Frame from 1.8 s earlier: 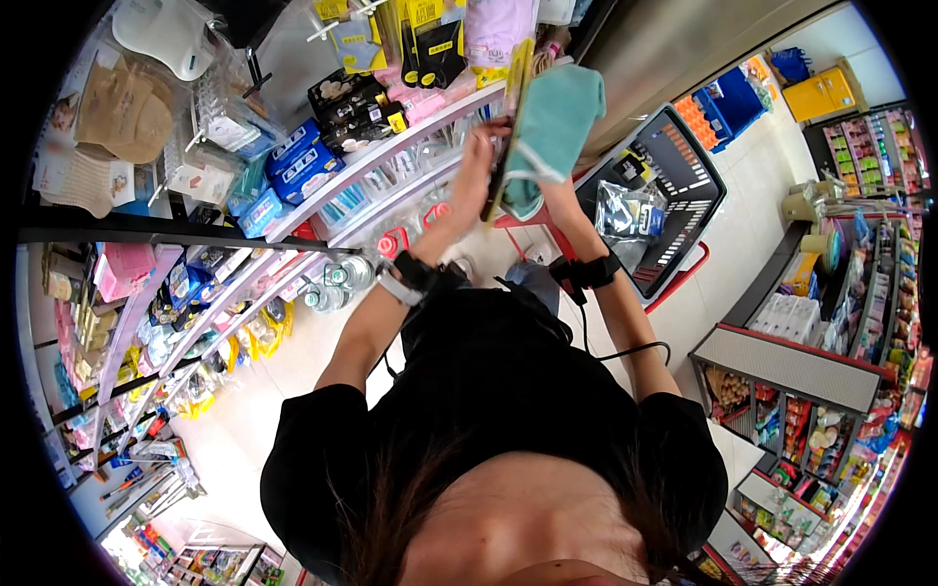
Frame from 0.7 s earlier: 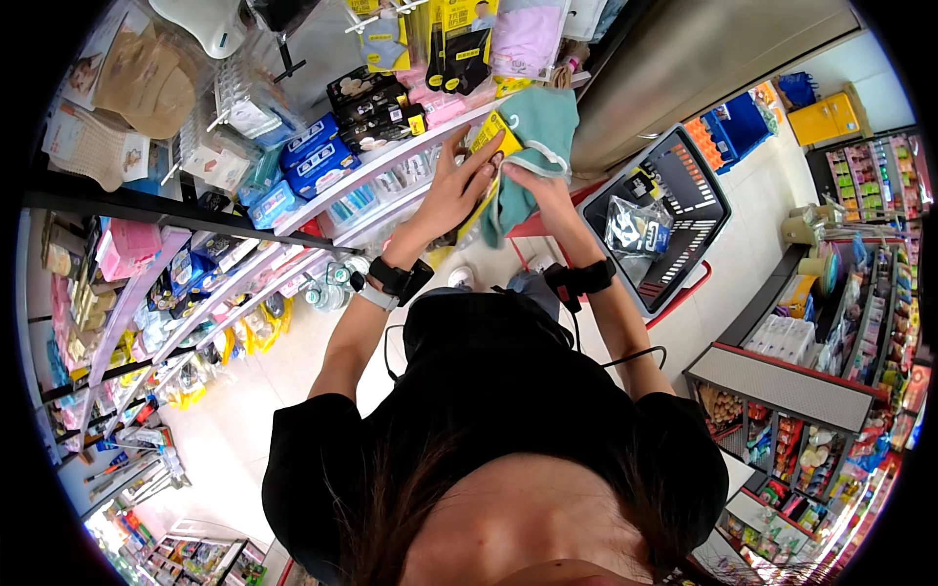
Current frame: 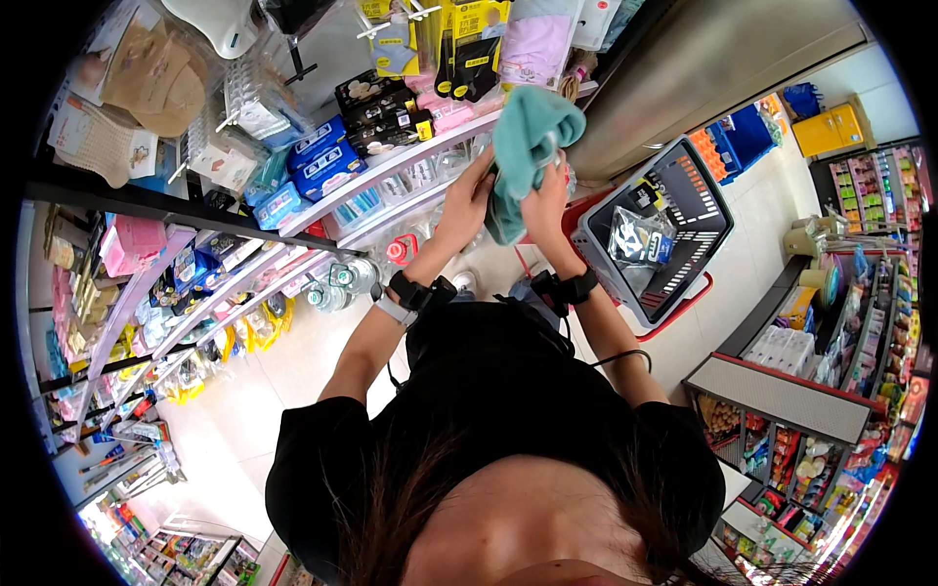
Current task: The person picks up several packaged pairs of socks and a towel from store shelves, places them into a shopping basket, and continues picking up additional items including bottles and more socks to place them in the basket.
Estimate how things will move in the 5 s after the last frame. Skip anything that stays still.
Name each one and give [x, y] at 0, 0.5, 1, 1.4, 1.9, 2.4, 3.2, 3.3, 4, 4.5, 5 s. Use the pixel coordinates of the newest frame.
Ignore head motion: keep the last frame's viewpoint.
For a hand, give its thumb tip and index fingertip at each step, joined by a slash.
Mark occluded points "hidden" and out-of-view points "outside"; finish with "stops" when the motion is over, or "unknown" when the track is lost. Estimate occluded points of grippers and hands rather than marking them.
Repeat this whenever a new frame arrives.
teal cloth towel: [529, 146] [545, 147] [525, 125] [545, 169] [552, 144] [479, 125] [463, 186] [462, 185] [498, 203] [564, 214] [595, 196]
yellow pack of black socks: [492, 198] [497, 154] [481, 132] [444, 127] [504, 193] [531, 174] [497, 53] [488, 53] [483, 47] stops
bagged dark socks with blue label: [642, 239] [642, 239] [642, 239] [642, 239] [642, 239] [642, 239] [642, 239] [642, 239] [642, 239] [649, 236] [562, 159]
left hand: [488, 182]/[492, 147] [488, 180]/[489, 142] [485, 158]/[487, 138] [417, 136]/[430, 133] [483, 171]/[482, 154] [476, 169]/[454, 134] [459, 203]/[442, 173] [457, 204]/[441, 175] [488, 211]/[486, 175] [560, 220]/[575, 212] [539, 177]/[549, 181]
right hand: [511, 176]/[533, 139] [540, 146]/[544, 137] [500, 174]/[523, 134] [534, 179]/[546, 165] [547, 149]/[554, 128] [540, 159]/[549, 140] [500, 22]/[511, 9] [489, 23]/[501, 10] [547, 182]/[551, 167] [608, 244]/[633, 233] [559, 234]/[558, 202]

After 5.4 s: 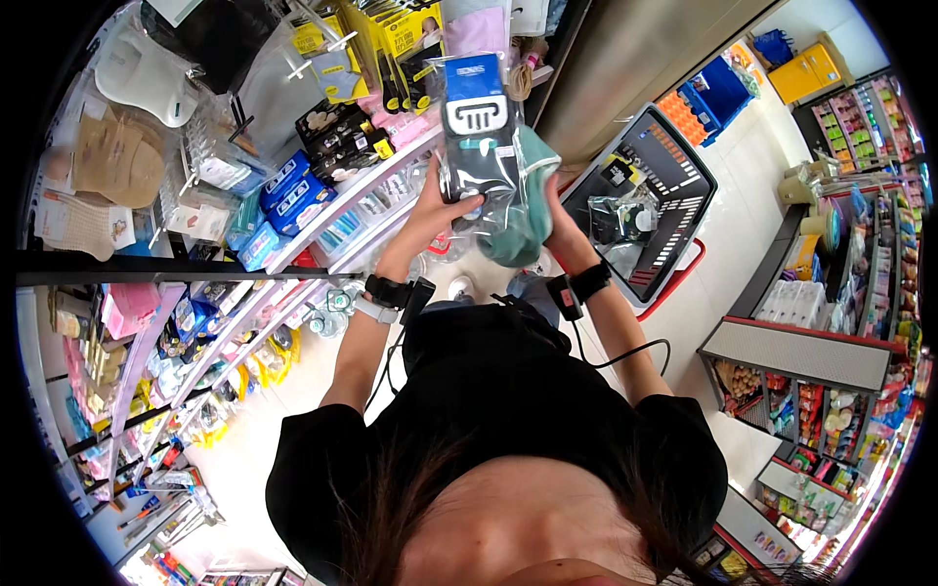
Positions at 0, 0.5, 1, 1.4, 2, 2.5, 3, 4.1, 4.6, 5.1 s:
teal cloth towel: [528, 198] [482, 183] [507, 169] [502, 165] [530, 147] [513, 144] [520, 133] [455, 154] [505, 140] [516, 164]
bagged dark socks with blue label: [479, 144] [454, 109] [479, 105] [472, 153] [480, 180] [459, 174] [442, 170] [448, 213] [403, 151] [423, 196]
left hand: [478, 194]/[451, 148] [442, 163]/[449, 142] [466, 176]/[479, 137] [467, 165]/[478, 141] [478, 183]/[464, 137] [468, 175]/[464, 165] [450, 179]/[446, 161] [435, 157]/[440, 148] [400, 149]/[405, 141] [414, 192]/[412, 182]
right hand: [545, 170]/[515, 167] [490, 191]/[491, 164] [504, 183]/[511, 159] [505, 196]/[508, 156] [505, 169]/[516, 136] [518, 168]/[522, 125] [519, 164]/[519, 123] [475, 183]/[472, 140] [505, 173]/[510, 132] [516, 180]/[523, 148]

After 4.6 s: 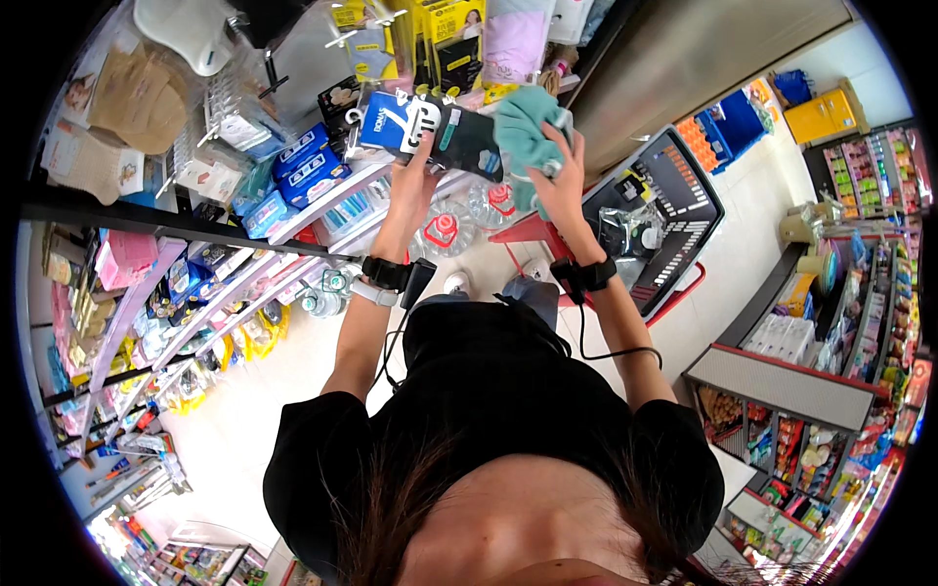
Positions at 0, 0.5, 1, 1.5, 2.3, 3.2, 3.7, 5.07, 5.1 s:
teal cloth towel: [531, 139] [536, 165] [515, 158] [436, 210] [427, 211] [403, 215] [519, 208] [542, 190] [538, 191]
bagged dark socks with blue label: [432, 135] [439, 183] [484, 206] [471, 175] [432, 91] [386, 57] stops
bagged black socks with white label: [632, 233] [632, 233] [632, 233] hidden hidden hidden [640, 223] [496, 143] [491, 140]
left hand: [427, 133]/[432, 127] [434, 179]/[432, 168] [484, 193]/[474, 174] [462, 200]/[436, 178] [420, 187]/[400, 171] [391, 207]/[381, 191] [512, 192]/[523, 171] [482, 174]/[481, 165] [477, 172]/[475, 161]
right hand: [527, 171]/[537, 132] [535, 181]/[545, 150] [522, 179]/[530, 158] [481, 136]/[486, 122] [443, 68]/[456, 42] [409, 98]/[416, 90] [599, 231]/[635, 220] [543, 180]/[527, 170] [539, 183]/[523, 172]

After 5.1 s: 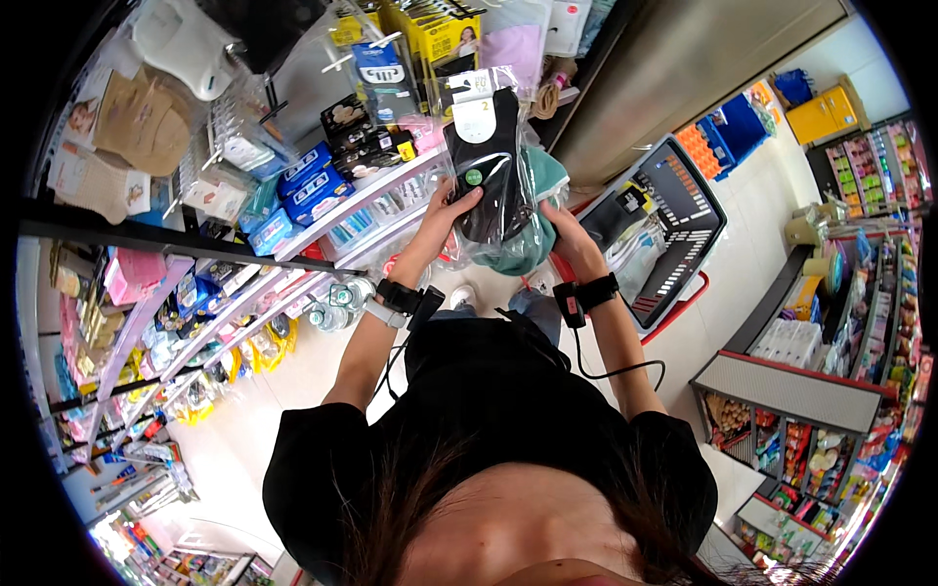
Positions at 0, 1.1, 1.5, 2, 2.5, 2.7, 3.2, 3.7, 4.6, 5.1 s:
teal cloth towel: [538, 208] [465, 205] [474, 151] [461, 146] [494, 156] [473, 168] [495, 201] [486, 180] [401, 204] [391, 174]
bagged black socks with white label: [488, 161] [437, 148] [460, 225] [445, 214] [450, 224] [455, 223] [450, 206] [444, 198] [442, 112] [428, 125]
left hand: [477, 190]/[476, 180] [443, 193]/[421, 169] [465, 234]/[443, 196] [453, 228]/[441, 187] [445, 235]/[442, 210] [453, 220]/[417, 173] [433, 185]/[423, 171] [431, 187]/[395, 166] [394, 180]/[388, 173] [411, 157]/[398, 151]
right hand: [539, 200]/[523, 189] [487, 243]/[473, 215] [488, 192]/[480, 162] [481, 193]/[469, 164] [532, 162]/[522, 136] [500, 184]/[485, 162] [493, 183]/[479, 163] [489, 181]/[480, 149] [437, 89]/[452, 70] [424, 96]/[432, 80]

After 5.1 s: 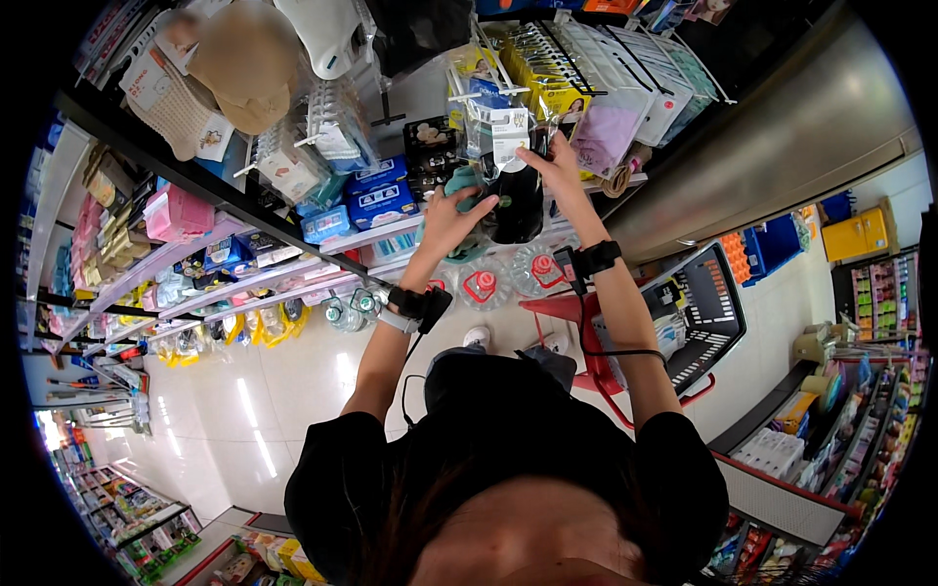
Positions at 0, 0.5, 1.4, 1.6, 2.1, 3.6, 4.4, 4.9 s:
teal cloth towel: [466, 212] [471, 214] [465, 157] [464, 158] [463, 164] [487, 255] [593, 278] [607, 276]
bagged black socks with white label: [514, 179] [506, 192] [501, 170] [502, 170] [500, 170] [488, 125] stops
gray socks with black label: [664, 299] [664, 299] [664, 299] [664, 299] [664, 299] [650, 309] [689, 319] [670, 310]
left hand: [490, 204]/[477, 192] [494, 193]/[477, 197] [489, 152]/[474, 164] [488, 154]/[472, 170] [484, 144]/[473, 164] [471, 245]/[477, 244] [587, 271]/[591, 274] [605, 273]/[607, 273]
right hand: [520, 151]/[530, 136] [512, 164]/[517, 139] [519, 96]/[525, 90] [519, 98]/[524, 92] [518, 94]/[525, 87] [656, 301]/[676, 299] [650, 333]/[653, 324] [667, 306]/[669, 304]

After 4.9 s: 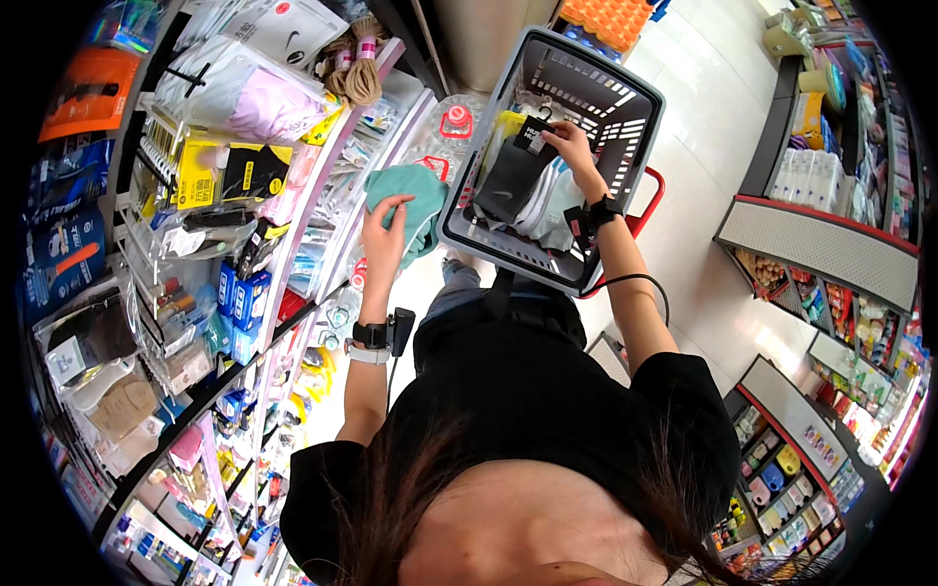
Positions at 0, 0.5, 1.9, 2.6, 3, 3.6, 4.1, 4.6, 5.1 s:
teal cloth towel: [409, 205] [396, 219] [314, 295] [284, 283] [284, 279] [366, 278] [384, 275] [382, 275] [365, 275]
gray socks with black label: [513, 173] [510, 232] [289, 363] [290, 355] [282, 344] [246, 329] [217, 283] [207, 231] [191, 230]
left hand: [403, 207]/[409, 200] [391, 215]/[398, 208] [275, 322]/[264, 309] [284, 318]/[280, 315] [284, 318]/[278, 307] [226, 297]/[228, 292] [187, 263]/[191, 256] [169, 218]/[171, 221] [228, 262]/[219, 256]
right hand: [544, 133]/[549, 125] [533, 213]/[534, 202] [306, 304]/[293, 283] [295, 275]/[254, 271] [300, 270]/[266, 275] [351, 268]/[338, 256] [377, 262]/[360, 251] [382, 268]/[361, 253] [372, 278]/[352, 241]

